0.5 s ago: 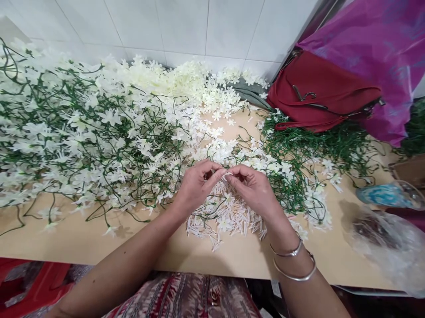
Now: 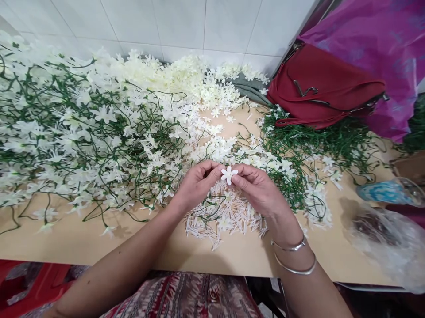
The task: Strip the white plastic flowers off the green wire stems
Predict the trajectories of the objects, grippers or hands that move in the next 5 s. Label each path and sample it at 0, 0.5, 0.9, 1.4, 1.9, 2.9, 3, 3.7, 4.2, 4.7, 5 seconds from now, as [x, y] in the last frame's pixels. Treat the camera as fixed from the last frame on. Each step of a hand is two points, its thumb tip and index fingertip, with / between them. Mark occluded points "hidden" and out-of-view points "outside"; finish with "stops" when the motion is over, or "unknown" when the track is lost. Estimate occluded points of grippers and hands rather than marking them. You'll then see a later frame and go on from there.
small white plastic flower: [228, 175] [236, 165] [222, 163] [222, 163] [223, 166] [228, 166] [228, 167] [231, 169] [225, 175] [231, 169] [235, 167]
left hand: [226, 166]/[224, 177] [226, 167]/[225, 168] [221, 164]/[219, 163] [218, 163]/[220, 164] [221, 165]/[221, 164] [225, 169]/[227, 170] [225, 168]/[226, 170] [227, 172]/[228, 172] [203, 161]/[205, 144] [220, 169]/[227, 158] [223, 168]/[228, 160]
right hand: [231, 177]/[231, 180] [239, 166]/[240, 167] [228, 171]/[227, 170] [242, 163]/[240, 161] [231, 168]/[230, 169] [228, 169]/[231, 156] [228, 169]/[227, 161] [230, 168]/[234, 170] [228, 172]/[225, 172] [229, 169]/[231, 166] [234, 167]/[239, 166]

